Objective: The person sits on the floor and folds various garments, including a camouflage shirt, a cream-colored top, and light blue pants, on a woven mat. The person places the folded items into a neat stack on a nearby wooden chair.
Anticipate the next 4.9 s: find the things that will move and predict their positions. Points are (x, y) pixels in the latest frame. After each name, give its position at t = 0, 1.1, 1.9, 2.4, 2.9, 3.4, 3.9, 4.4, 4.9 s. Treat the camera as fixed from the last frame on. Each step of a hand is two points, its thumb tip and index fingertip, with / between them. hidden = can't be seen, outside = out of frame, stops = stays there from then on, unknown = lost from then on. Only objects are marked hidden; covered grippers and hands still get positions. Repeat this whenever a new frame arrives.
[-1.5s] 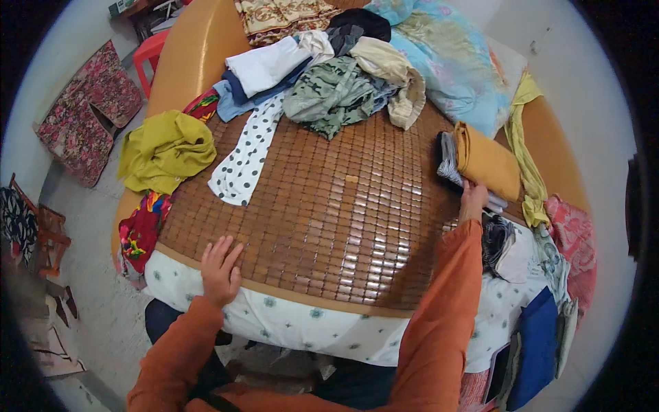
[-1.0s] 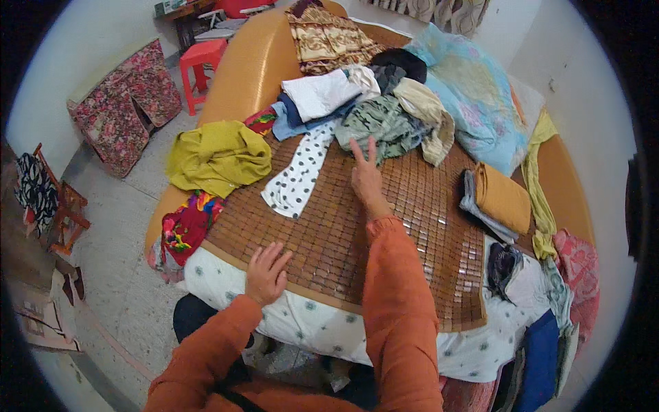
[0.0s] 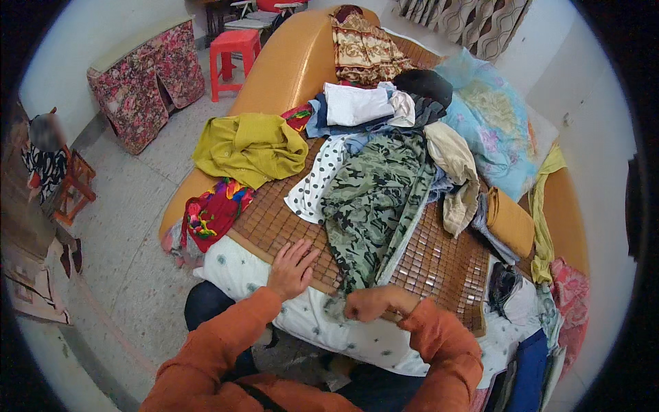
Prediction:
folded white and blue clothes stack: (356, 107) (368, 128) (410, 322) (410, 336) (410, 346) (405, 353) (384, 357) (380, 359) (602, 338)
left hand: (310, 269)/(317, 251) (309, 272)/(316, 253) (368, 313)/(371, 291) (365, 308)/(375, 309) (378, 329)/(381, 338) (381, 326)/(391, 329) (350, 347)/(349, 340) (330, 335)/(336, 338) (345, 386)/(345, 376)
right hand: (363, 322)/(358, 318) (386, 130)/(390, 136) (414, 332)/(421, 322) (426, 357)/(419, 346) (412, 365)/(410, 356) (404, 370)/(399, 361) (397, 366)/(381, 350) (392, 375)/(389, 352) (594, 344)/(598, 336)

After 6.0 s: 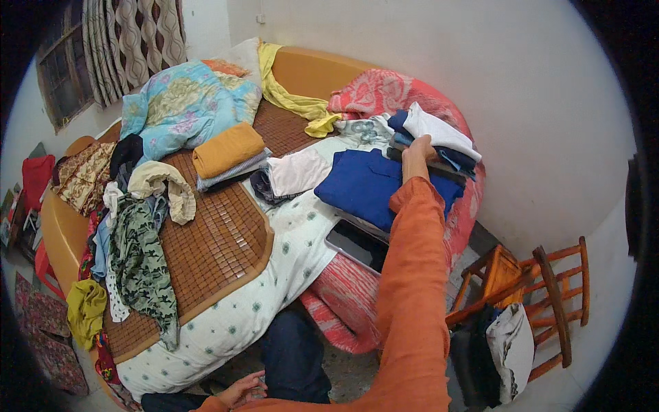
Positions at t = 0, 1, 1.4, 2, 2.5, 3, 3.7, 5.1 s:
green camouflage garment: (141, 257) (141, 257) (141, 257) (141, 257) (141, 257) (141, 257) (132, 278) (156, 338)
left hand: (254, 380)/(262, 374) (259, 380)/(262, 371) (261, 381)/(265, 372) (263, 381)/(266, 372) (266, 381)/(269, 373) (233, 377)/(236, 364) (164, 335)/(159, 323) outside
right hand: (428, 133)/(425, 146) (463, 196)/(477, 196) (421, 212)/(439, 204) (452, 218)/(454, 214) (389, 189)/(387, 179) (210, 302)/(209, 295) (189, 392)/(193, 387) (176, 324)/(174, 324)

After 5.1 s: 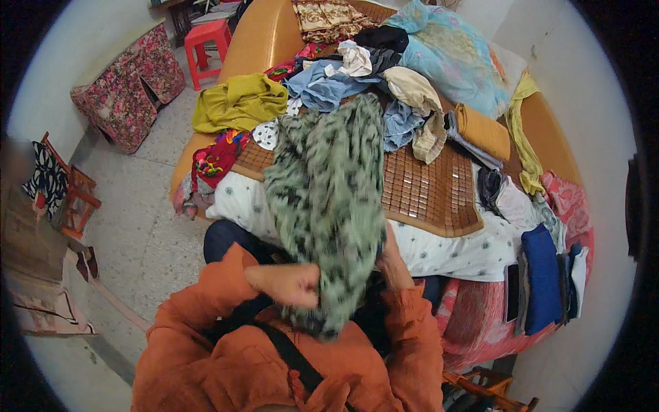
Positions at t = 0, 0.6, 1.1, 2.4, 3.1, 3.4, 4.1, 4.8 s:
green camouflage garment: (327, 196) (292, 192) (306, 206) (305, 188) (266, 166) (230, 202) (248, 185) (211, 288)
left hand: (317, 306)/(337, 307) (123, 209)/(137, 169) (205, 215)/(195, 189) (312, 267)/(314, 237) (83, 105)/(102, 87) (96, 125)/(116, 108) (45, 185)/(55, 166) (38, 293)/(46, 272)
right hand: (373, 210)/(360, 205) (511, 146)/(495, 126) (373, 193)/(375, 183) (354, 148)/(354, 133) (473, 154)/(462, 150) (380, 206)/(381, 182) (480, 194)/(478, 178) (292, 193)/(286, 187)

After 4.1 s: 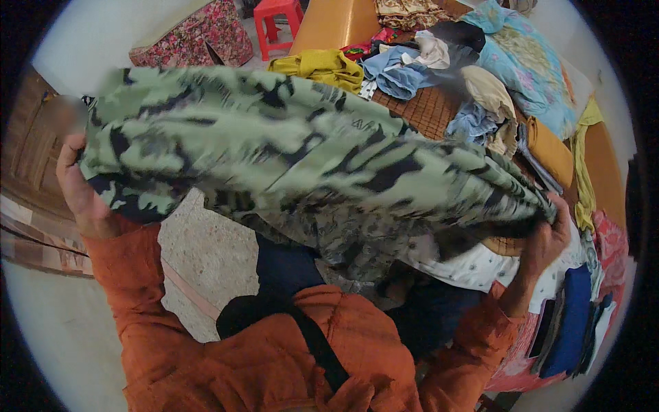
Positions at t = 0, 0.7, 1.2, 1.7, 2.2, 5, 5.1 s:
green camouflage garment: (314, 160) (257, 258) (217, 209) (241, 160) (244, 180) hidden outside
left hand: (92, 134)/(105, 116) (67, 237)/(80, 219) (52, 206)/(58, 177) (86, 86)/(98, 67) (71, 64)/(92, 45) unknown
right hand: (542, 217)/(544, 199) (358, 176)/(353, 168) (378, 89)/(375, 83) (463, 199)/(461, 185) (415, 244)/(406, 238) unknown

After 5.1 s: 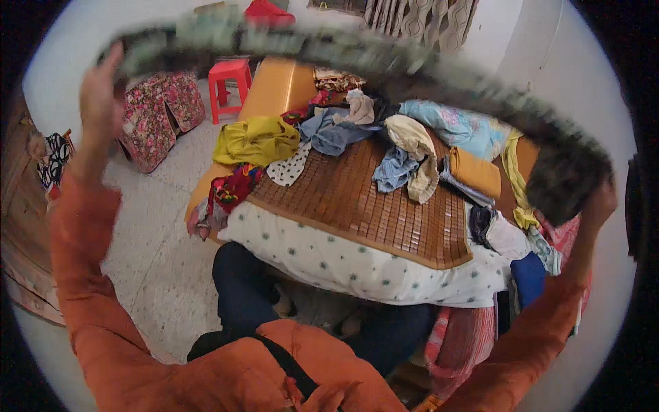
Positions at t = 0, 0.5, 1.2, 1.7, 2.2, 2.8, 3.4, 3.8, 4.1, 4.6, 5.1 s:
green camouflage garment: (381, 57) (310, 226) (303, 217) (302, 214) (296, 206) (297, 175) (320, 189) (323, 193) (302, 209) (274, 222) (261, 235)
left hand: (106, 51)/(116, 43) (168, 279)/(169, 274) (177, 318)/(185, 314) (182, 328)/(189, 324) (153, 309)/(154, 304) (269, 53)/(267, 50) (280, 249)/(294, 224) (260, 230)/(272, 222) (247, 227)/(246, 223) (226, 255)/(219, 240) (209, 250)/(204, 234)
right hand: (598, 170)/(601, 161) (450, 311)/(449, 306) (471, 245)/(485, 246) (341, 191)/(342, 181) (327, 261)/(314, 250) (351, 248)/(348, 246) (333, 262)/(333, 229) (329, 264)/(327, 251) (284, 256)/(284, 250) (319, 191)/(342, 174) (313, 200)/(325, 202)

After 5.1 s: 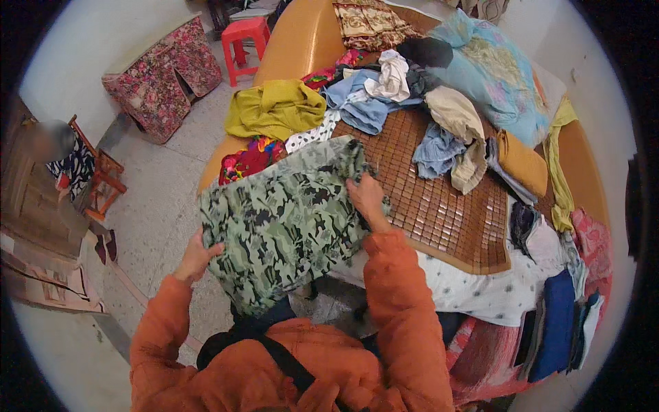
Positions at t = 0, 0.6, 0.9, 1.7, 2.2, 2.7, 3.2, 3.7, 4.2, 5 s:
green camouflage garment: (286, 225) (392, 220) (377, 214) (360, 204) (360, 207) (372, 221) (368, 219) (361, 207) (353, 209) (330, 201)
left hand: (225, 244)/(220, 224) (372, 204)/(377, 174) (404, 217)/(410, 216) (368, 225)/(368, 208) (374, 280)/(410, 255) (328, 257)/(368, 249) (336, 253)/(358, 239) (307, 202)/(315, 199) (307, 228)/(313, 213) (275, 174)/(271, 168)
right hand: (350, 182)/(363, 185) (456, 250)/(472, 245) (443, 236)/(467, 222) (414, 198)/(418, 183) (410, 202)/(415, 194) (396, 242)/(400, 216) (417, 248)/(414, 226) (431, 211)/(417, 184) (407, 253)/(404, 226) (346, 196)/(352, 177)

